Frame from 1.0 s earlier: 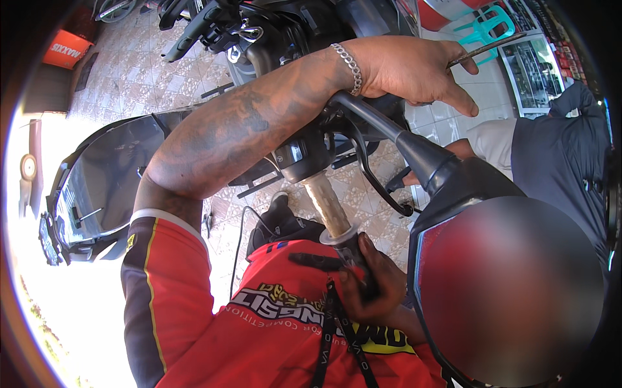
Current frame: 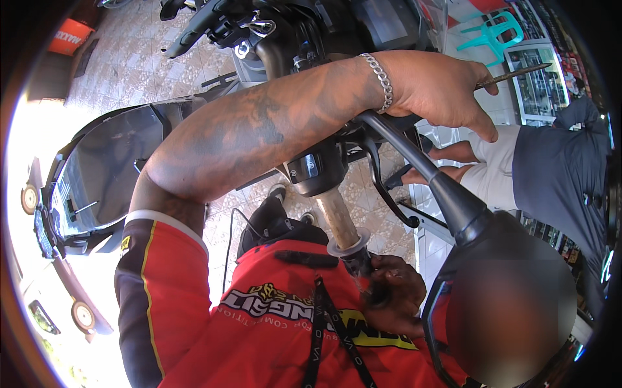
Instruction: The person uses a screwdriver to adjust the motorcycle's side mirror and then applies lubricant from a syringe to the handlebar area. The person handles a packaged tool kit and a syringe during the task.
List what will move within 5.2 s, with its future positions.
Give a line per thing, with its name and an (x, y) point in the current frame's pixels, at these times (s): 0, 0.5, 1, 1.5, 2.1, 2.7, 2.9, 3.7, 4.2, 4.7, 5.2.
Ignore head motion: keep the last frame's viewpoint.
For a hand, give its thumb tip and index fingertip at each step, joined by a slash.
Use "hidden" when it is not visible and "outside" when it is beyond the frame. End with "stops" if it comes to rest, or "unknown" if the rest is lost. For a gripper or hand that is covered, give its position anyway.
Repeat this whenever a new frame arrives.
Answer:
thin metal screwdriver: (509, 76) (506, 65) (508, 69) (509, 59) (515, 65) (534, 87) (535, 91) (538, 109) (539, 122) (539, 126) (538, 135)
black and red handlebar grip: (363, 272) (361, 272) (359, 270) (372, 268) (377, 273) (376, 264) (377, 261) (368, 253) (353, 253) (361, 251) (350, 254)
left hand: (493, 145)/(479, 92) (493, 139)/(480, 88) (494, 142)/(482, 88) (501, 131)/(491, 79) (504, 125)/(494, 80) (511, 144)/(499, 97) (496, 151)/(492, 113) (508, 164)/(506, 120) (501, 172)/(495, 126) (501, 172)/(503, 130) (496, 183)/(504, 142)
right hand: (388, 309)/(383, 287) (405, 322)/(385, 281) (425, 335)/(376, 285) (426, 315)/(387, 275) (424, 342)/(390, 285) (416, 329)/(399, 286) (410, 323)/(399, 283) (376, 297)/(389, 272) (355, 290)/(379, 272) (421, 330)/(388, 273) (407, 337)/(379, 279)

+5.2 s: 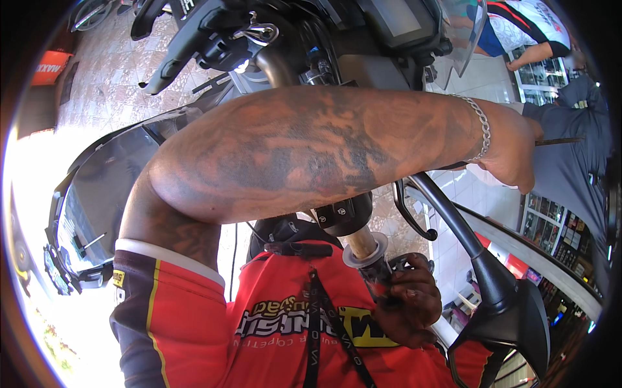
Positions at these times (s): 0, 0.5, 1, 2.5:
black and red handlebar grip: (378, 276) (376, 275) (365, 274) (375, 268)
left hand: (516, 194)/(521, 143) (514, 186)/(513, 144) (507, 191)/(510, 148) unknown
right hand: (433, 344)/(405, 294) (426, 341)/(400, 294) (421, 331)/(396, 285) (391, 204)/(393, 210)

